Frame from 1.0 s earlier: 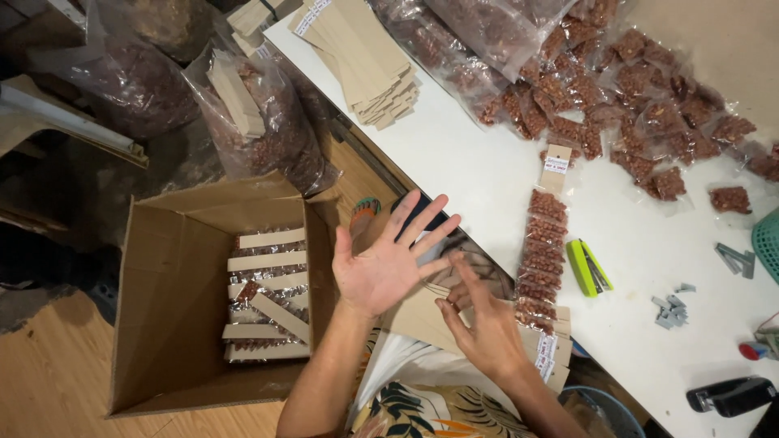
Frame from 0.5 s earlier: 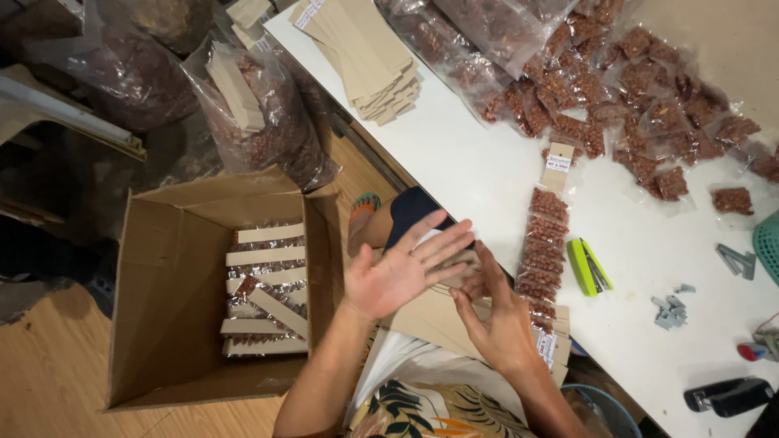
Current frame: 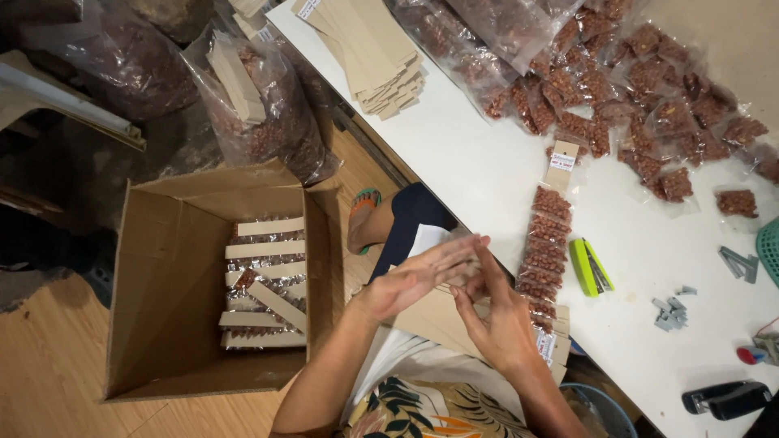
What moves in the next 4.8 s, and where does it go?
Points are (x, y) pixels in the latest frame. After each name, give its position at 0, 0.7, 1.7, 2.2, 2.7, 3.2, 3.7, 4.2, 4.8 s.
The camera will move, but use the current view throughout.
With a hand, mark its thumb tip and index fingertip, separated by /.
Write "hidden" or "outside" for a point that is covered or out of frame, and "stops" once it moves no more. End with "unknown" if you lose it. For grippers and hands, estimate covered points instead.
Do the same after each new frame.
lime green stapler: (590, 268) (590, 268) (590, 268) (590, 268) (590, 268) (590, 268) (590, 268) (644, 242) (591, 208)
cardboard strip with attached peanut packets: (547, 241) (547, 241) (547, 241) (547, 241) (547, 241) (547, 241) (547, 241) (595, 216) (567, 223)
left hand: (427, 278)/(472, 237) (446, 261)/(451, 225) unknown
right hand: (457, 294)/(483, 244) (494, 300)/(506, 242) (610, 233)/(606, 248) (567, 239)/(566, 246) (472, 257)/(393, 222) (445, 311)/(439, 307) (599, 279)/(605, 273) (627, 234)/(638, 225) (591, 210)/(596, 194)

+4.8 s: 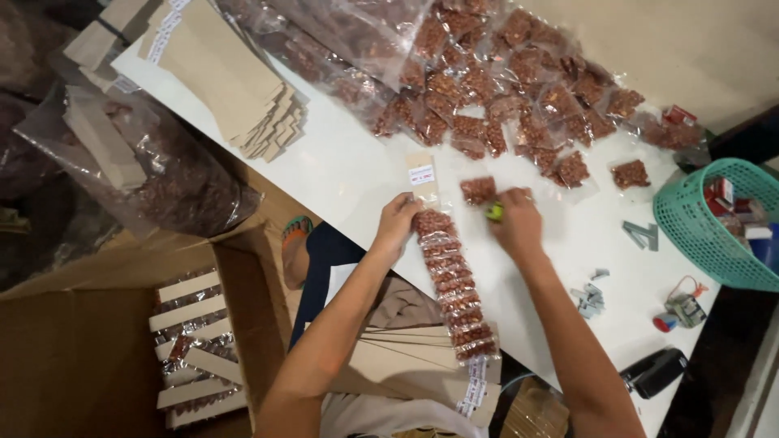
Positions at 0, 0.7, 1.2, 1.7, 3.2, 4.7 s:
lime green stapler: (495, 213) (507, 208) (534, 175) (534, 183) (494, 279) (512, 215)
cardboard strip with attached peanut packets: (448, 265) (464, 264) (479, 277) (475, 286) hidden hidden
small peanut packet: (478, 190) (467, 218) (496, 231) (497, 233) hidden hidden
flat cardboard strip with label: (408, 371) (408, 371) (408, 371) (408, 371) (408, 371) (350, 210)
left hand: (426, 202)/(424, 194) (461, 196)/(463, 198) (490, 206)/(494, 205) (491, 210)/(496, 209) (372, 371)/(375, 323) (359, 273)/(348, 235)
right hand: (496, 215)/(497, 199) (479, 195)/(489, 186) (567, 131)/(532, 150) (569, 138)/(534, 157) (473, 268)/(476, 243) (491, 217)/(507, 220)

